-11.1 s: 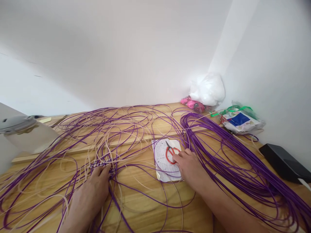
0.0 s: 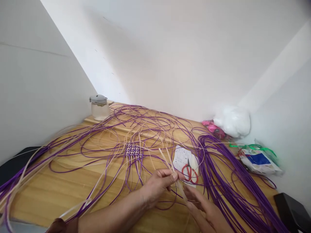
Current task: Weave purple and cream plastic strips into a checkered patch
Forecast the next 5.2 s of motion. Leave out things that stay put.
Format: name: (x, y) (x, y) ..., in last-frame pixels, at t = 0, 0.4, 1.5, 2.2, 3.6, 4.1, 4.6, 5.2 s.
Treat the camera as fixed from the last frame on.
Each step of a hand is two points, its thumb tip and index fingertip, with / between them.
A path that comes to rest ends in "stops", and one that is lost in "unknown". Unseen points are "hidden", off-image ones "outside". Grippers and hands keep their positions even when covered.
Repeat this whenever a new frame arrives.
green measuring tape: (253, 148) (253, 148) (253, 148) (258, 149) (210, 184) (209, 183) (225, 192) (182, 178)
bunch of cream plastic strips: (177, 181) (169, 178) (167, 180) (165, 184) (173, 191) (170, 185) (173, 193) (167, 203)
left hand: (178, 173)/(183, 178) (165, 160)/(168, 161) (163, 166)/(159, 156) (166, 169)/(164, 164) (167, 163)/(169, 165) (164, 160)/(167, 162) (168, 164)/(170, 168) (175, 198)/(176, 207)
right hand: (183, 193)/(178, 186) (172, 188)/(169, 199) (169, 186)/(162, 197) (245, 151)/(242, 151) unknown

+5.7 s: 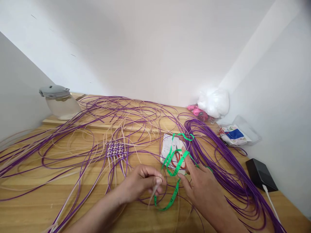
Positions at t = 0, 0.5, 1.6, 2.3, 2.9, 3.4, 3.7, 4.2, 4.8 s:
green measuring tape: (176, 166) (176, 179) (171, 164) (161, 170) (175, 179) (179, 178) stops
bunch of cream plastic strips: (154, 192) (160, 186) (158, 181) (150, 176) (153, 181) stops
left hand: (163, 179)/(165, 187) (159, 171)/(163, 174) (144, 152)/(146, 152) (135, 146)/(138, 145) (144, 153)/(148, 151) (145, 153)/(148, 152) (145, 153)/(142, 143) stops
right hand: (181, 173)/(182, 155) (173, 199)/(165, 187) unknown

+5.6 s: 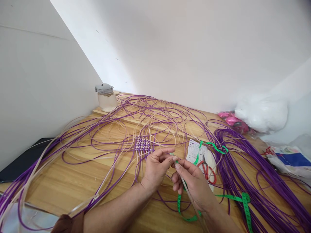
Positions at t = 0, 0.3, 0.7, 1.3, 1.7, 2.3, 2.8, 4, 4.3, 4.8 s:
left hand: (177, 157)/(175, 150) (177, 157)/(174, 152) (178, 158)/(175, 153) (178, 158)/(178, 156) (178, 158)/(177, 160) (175, 154)/(174, 158) stops
right hand: (176, 163)/(172, 166) (175, 163)/(171, 160) (176, 163)/(174, 167) (177, 161)/(178, 168) (176, 163)/(176, 169) (180, 165)/(178, 169) (180, 167)/(179, 165) stops

